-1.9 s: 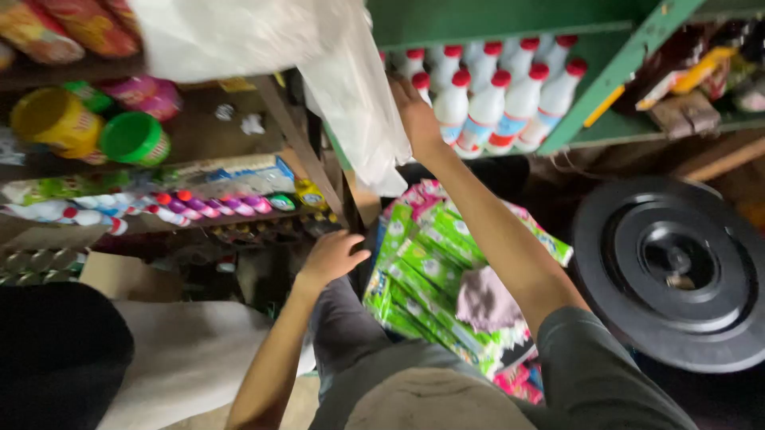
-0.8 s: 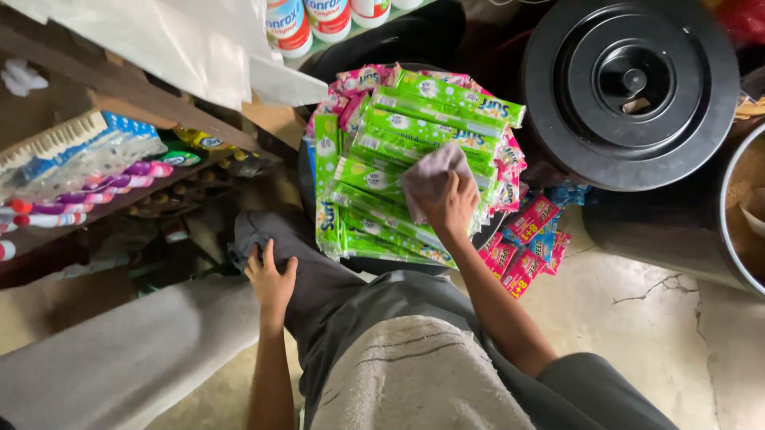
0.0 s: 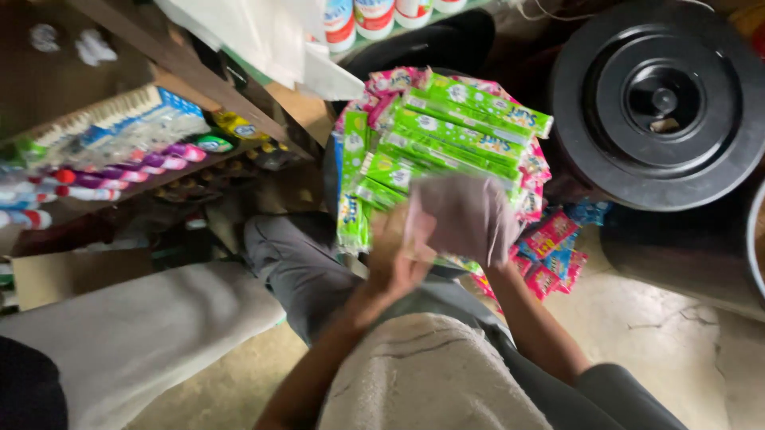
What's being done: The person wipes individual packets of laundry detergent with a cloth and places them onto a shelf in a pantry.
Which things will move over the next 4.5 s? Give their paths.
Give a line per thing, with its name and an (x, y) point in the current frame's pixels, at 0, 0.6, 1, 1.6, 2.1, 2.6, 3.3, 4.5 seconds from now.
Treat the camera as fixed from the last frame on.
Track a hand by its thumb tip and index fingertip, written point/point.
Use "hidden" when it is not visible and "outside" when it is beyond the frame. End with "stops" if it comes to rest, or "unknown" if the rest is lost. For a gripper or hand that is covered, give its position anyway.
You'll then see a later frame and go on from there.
pale mauve cloth: (464, 216) (495, 276) (511, 278) (483, 218) (423, 147) (410, 178) (472, 130) (388, 174)
long green Surf detergent packet: (399, 176) (399, 176) (449, 195) (442, 177) (405, 229) (408, 238) (434, 259) (378, 241)
left hand: (429, 248)/(427, 222) (433, 208)/(442, 181) (432, 213)/(454, 191) (401, 143)/(442, 163) (384, 172)/(412, 162) (383, 174)/(416, 164) (424, 219)/(459, 206) (393, 182)/(425, 183)
right hand: (481, 214)/(473, 219) (515, 268)/(493, 266) (533, 273)/(508, 266) (479, 243)/(466, 230) (402, 179)/(418, 121) (398, 206)/(401, 143) (473, 109)/(462, 98) (386, 194)/(389, 152)

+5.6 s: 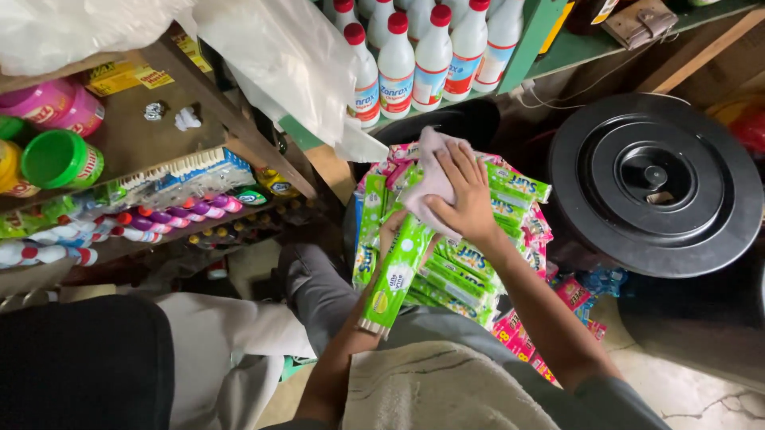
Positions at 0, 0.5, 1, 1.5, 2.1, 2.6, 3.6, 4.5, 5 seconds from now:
pale mauve cloth: (432, 179) (417, 220) (490, 213) (507, 267) stops
long green Surf detergent packet: (409, 247) (401, 252) (406, 248) (408, 216) (443, 219) (469, 200) (404, 8) outside outside
left hand: (404, 211)/(426, 201) (393, 210)/(417, 207) (396, 213)/(432, 208) (397, 188)/(433, 169) (345, 189)/(377, 165) (369, 207)/(379, 213) (387, 102)/(400, 93) (334, 272)/(317, 258) (351, 304)/(329, 290)
right hand: (422, 205)/(433, 159) (397, 269)/(394, 224) (474, 222)/(492, 192) (435, 283)/(418, 274) (509, 272)/(481, 273) (602, 169)/(573, 180) (408, 125)/(416, 49) (286, 53)/(295, 3) (296, 38)/(298, 0)

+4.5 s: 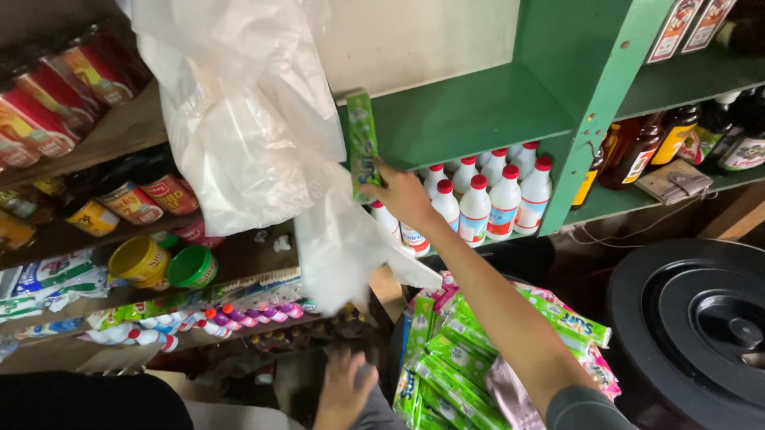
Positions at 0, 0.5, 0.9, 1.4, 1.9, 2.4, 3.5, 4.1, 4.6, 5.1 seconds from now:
pale mauve cloth: (512, 392) (512, 392) (512, 392) (512, 392) (521, 366) (523, 372) (496, 365) (495, 417) outside (509, 385)
long green Surf detergent packet: (362, 146) (360, 138) (378, 184) stops
left hand: (373, 374)/(360, 356) (385, 416)/(366, 395) (387, 422)/(367, 399) (403, 394)/(390, 372) (410, 392)/(396, 373) (407, 404)/(395, 388) (402, 414)/(397, 409) (433, 385)/(404, 354) (415, 368)/(370, 333) outside/(265, 374)
right hand: (363, 189)/(375, 159) (371, 181)/(377, 159) (655, 355)/(563, 261) outside/(650, 299) (543, 355)/(548, 345) (543, 358)/(541, 356) (513, 364)/(508, 360) (517, 405)/(501, 405) outside (511, 393)/(511, 386)

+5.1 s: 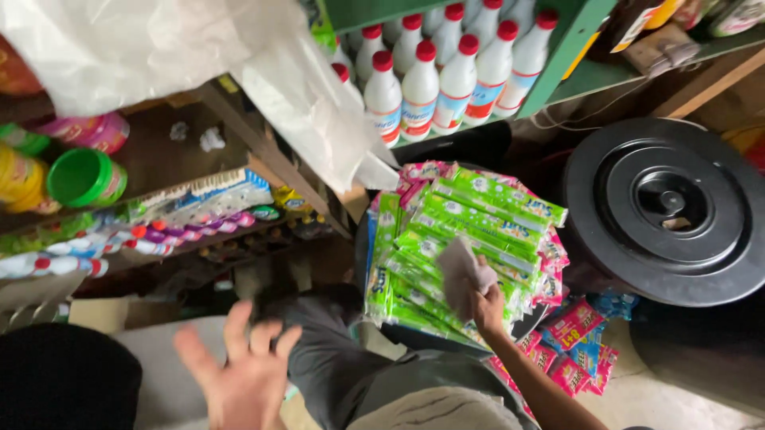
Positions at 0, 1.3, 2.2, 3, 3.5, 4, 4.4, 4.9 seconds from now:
pale mauve cloth: (464, 276) (444, 279) (451, 285) (452, 280) (451, 280) (449, 284) (443, 284) (450, 260)
left hand: (218, 400)/(200, 322) (386, 319)/(348, 267) (384, 343)/(393, 276) (409, 338)/(424, 291) (408, 340)/(426, 294) (291, 271)/(329, 246) (370, 315)/(358, 300) (369, 306)/(359, 294)
right hand: (466, 283)/(465, 276) (446, 314)/(440, 282) (444, 319)/(451, 282) (448, 316)/(449, 279) (448, 316)/(451, 278) (436, 317)/(448, 278) (433, 311)/(437, 278) (455, 272)/(459, 249)

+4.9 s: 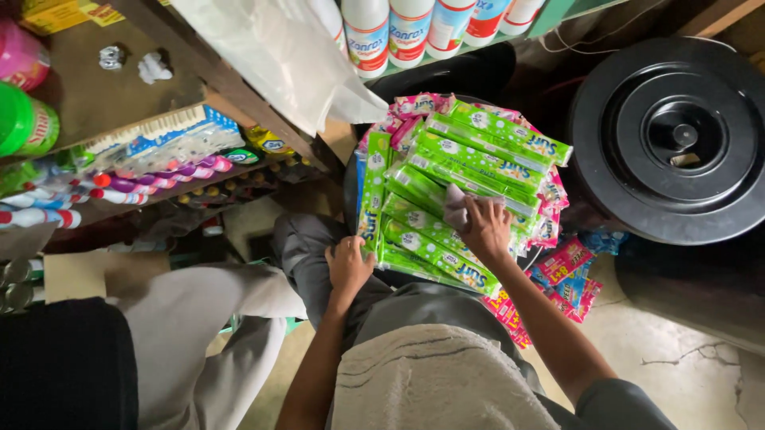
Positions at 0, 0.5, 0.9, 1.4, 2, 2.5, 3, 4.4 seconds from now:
left hand: (371, 253)/(361, 241) (396, 231)/(365, 201) (386, 237)/(360, 211) (384, 238)/(358, 212) (384, 237)/(359, 212) (382, 238)/(357, 212) (382, 237)/(357, 211) (378, 223)/(355, 204)
right hand: (461, 220)/(467, 196) (456, 236)/(470, 200) stops

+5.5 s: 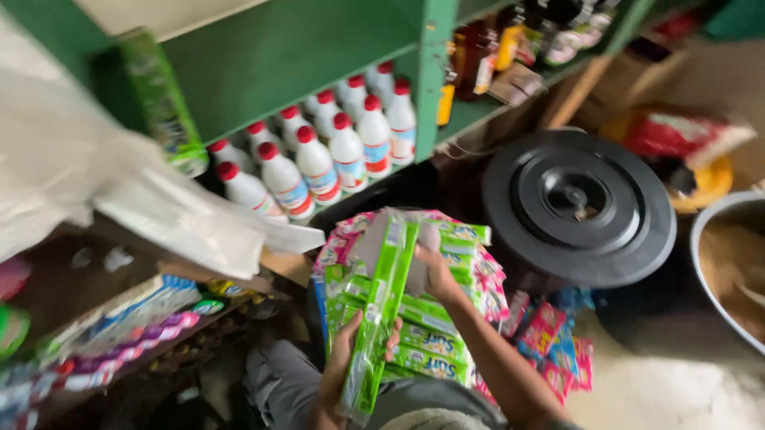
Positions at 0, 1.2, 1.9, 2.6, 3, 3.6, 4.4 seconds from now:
pale mauve cloth: (400, 248) (437, 290) (406, 232) (378, 354) (389, 229) (411, 259) (415, 323)
long green Surf detergent packet: (380, 317) (408, 337) (418, 313) (367, 304) (392, 329) (411, 333) (366, 286)
left hand: (361, 313)/(394, 317) (387, 305)/(411, 302) (404, 314)/(428, 303) (343, 309)/(373, 326) (367, 304)/(392, 289) (396, 320)/(407, 313) (340, 272)/(339, 257)
right hand: (419, 249)/(405, 238) (403, 336)/(410, 294) (418, 225)/(410, 209) (393, 409)/(381, 361) (385, 257)/(377, 224) (425, 265)/(418, 260) (406, 353)/(396, 305)

